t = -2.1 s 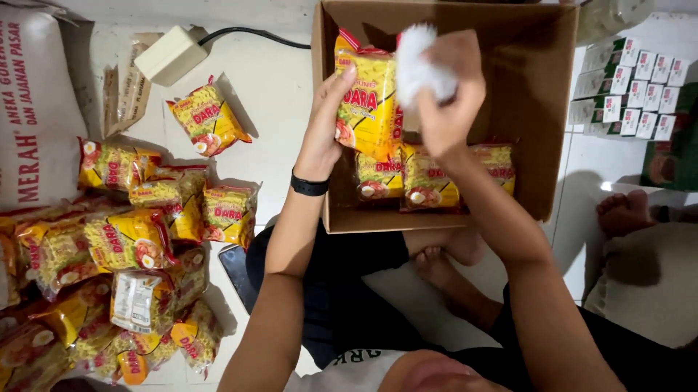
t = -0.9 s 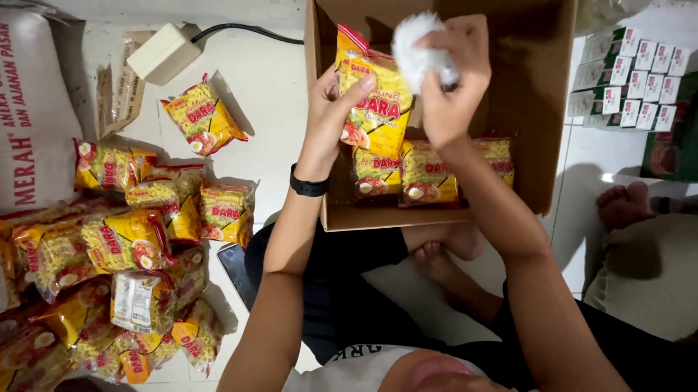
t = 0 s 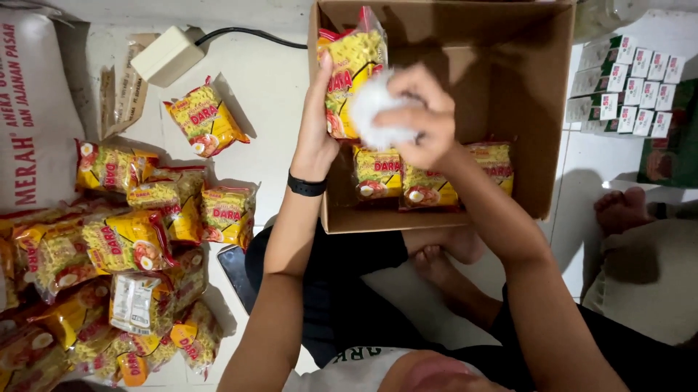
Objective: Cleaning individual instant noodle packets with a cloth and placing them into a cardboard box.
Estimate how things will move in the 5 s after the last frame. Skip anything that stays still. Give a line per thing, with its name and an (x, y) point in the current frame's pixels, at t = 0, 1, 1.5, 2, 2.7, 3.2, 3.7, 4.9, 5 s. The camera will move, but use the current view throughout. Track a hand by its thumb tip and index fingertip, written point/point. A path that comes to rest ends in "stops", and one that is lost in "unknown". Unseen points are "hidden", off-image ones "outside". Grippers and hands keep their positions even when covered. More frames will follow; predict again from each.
yellow instant noodle packet: (353, 78) (366, 92) (368, 84) (360, 82) (366, 87) (373, 91) (351, 83) (363, 85) (364, 78)
white cloth: (380, 109) (414, 67) (416, 56) (389, 90) (419, 64) (395, 68) (379, 87) (395, 70) (367, 109)
left hand: (329, 60)/(359, 50) (356, 70)/(357, 58) (367, 74)/(350, 53) (352, 66)/(358, 52) (329, 59)/(362, 55) (342, 67)/(369, 44) (327, 61)/(355, 48) stops
right hand: (398, 117)/(380, 113) (414, 82)/(405, 62) (416, 78)/(405, 55) (403, 102)/(389, 76) (414, 76)/(415, 58) (400, 83)/(394, 57) (389, 101)/(380, 72) (406, 88)/(390, 69) (382, 117)/(366, 103)

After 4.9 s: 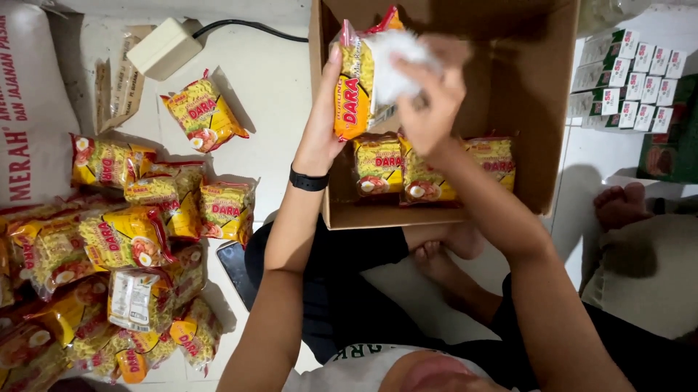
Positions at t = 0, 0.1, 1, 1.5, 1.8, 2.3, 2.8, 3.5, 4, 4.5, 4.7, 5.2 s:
yellow instant noodle packet: (364, 78) (365, 71) (363, 80) (369, 88) (364, 81) (362, 78) (353, 69) (350, 65) (340, 64) (326, 60) (326, 60) (347, 63)
white cloth: (397, 63) (369, 103) (380, 72) (410, 49) (376, 72) (388, 59) (369, 79) (390, 57) (377, 76) (373, 77) (388, 71) (384, 66)
left hand: (337, 54)/(367, 38) (333, 53)/(362, 35) (344, 55)/(370, 40) (356, 62)/(376, 39) (347, 56)/(374, 43) (331, 52)/(362, 37) (319, 46)/(350, 27) (307, 45)/(352, 27) (296, 45)/(339, 24) (281, 54)/(330, 34) (279, 54)/(327, 33) (301, 45)/(335, 21)
right hand: (408, 82)/(393, 61) (384, 111)/(368, 96) (392, 82)/(377, 83) (421, 66)/(405, 64) (381, 100)/(371, 92) (395, 77)/(378, 79) (374, 97)/(361, 98) (402, 75)/(381, 74) (384, 98)/(371, 93) (367, 100)/(370, 101) (395, 96)/(383, 84) (394, 82)/(371, 82)

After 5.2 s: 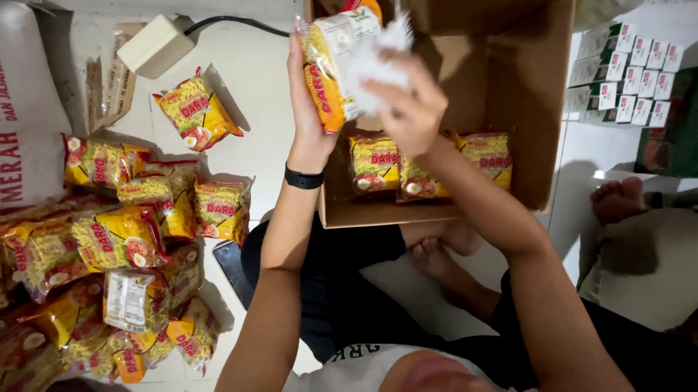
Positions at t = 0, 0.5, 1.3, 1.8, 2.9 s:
yellow instant noodle packet: (341, 63) (358, 73) (379, 114) (363, 88) (366, 89)
white cloth: (378, 65) (408, 45) (409, 57) (444, 64) (404, 73)
left hand: (294, 45)/(328, 21) (322, 58)/(359, 38) (392, 116)/(392, 64) (372, 115)/(357, 46) (364, 115)/(374, 47)
right hand: (389, 82)/(366, 81) (411, 60)/(404, 47) (411, 72)/(408, 76) (480, 73)/(473, 66) (420, 94)/(399, 90)

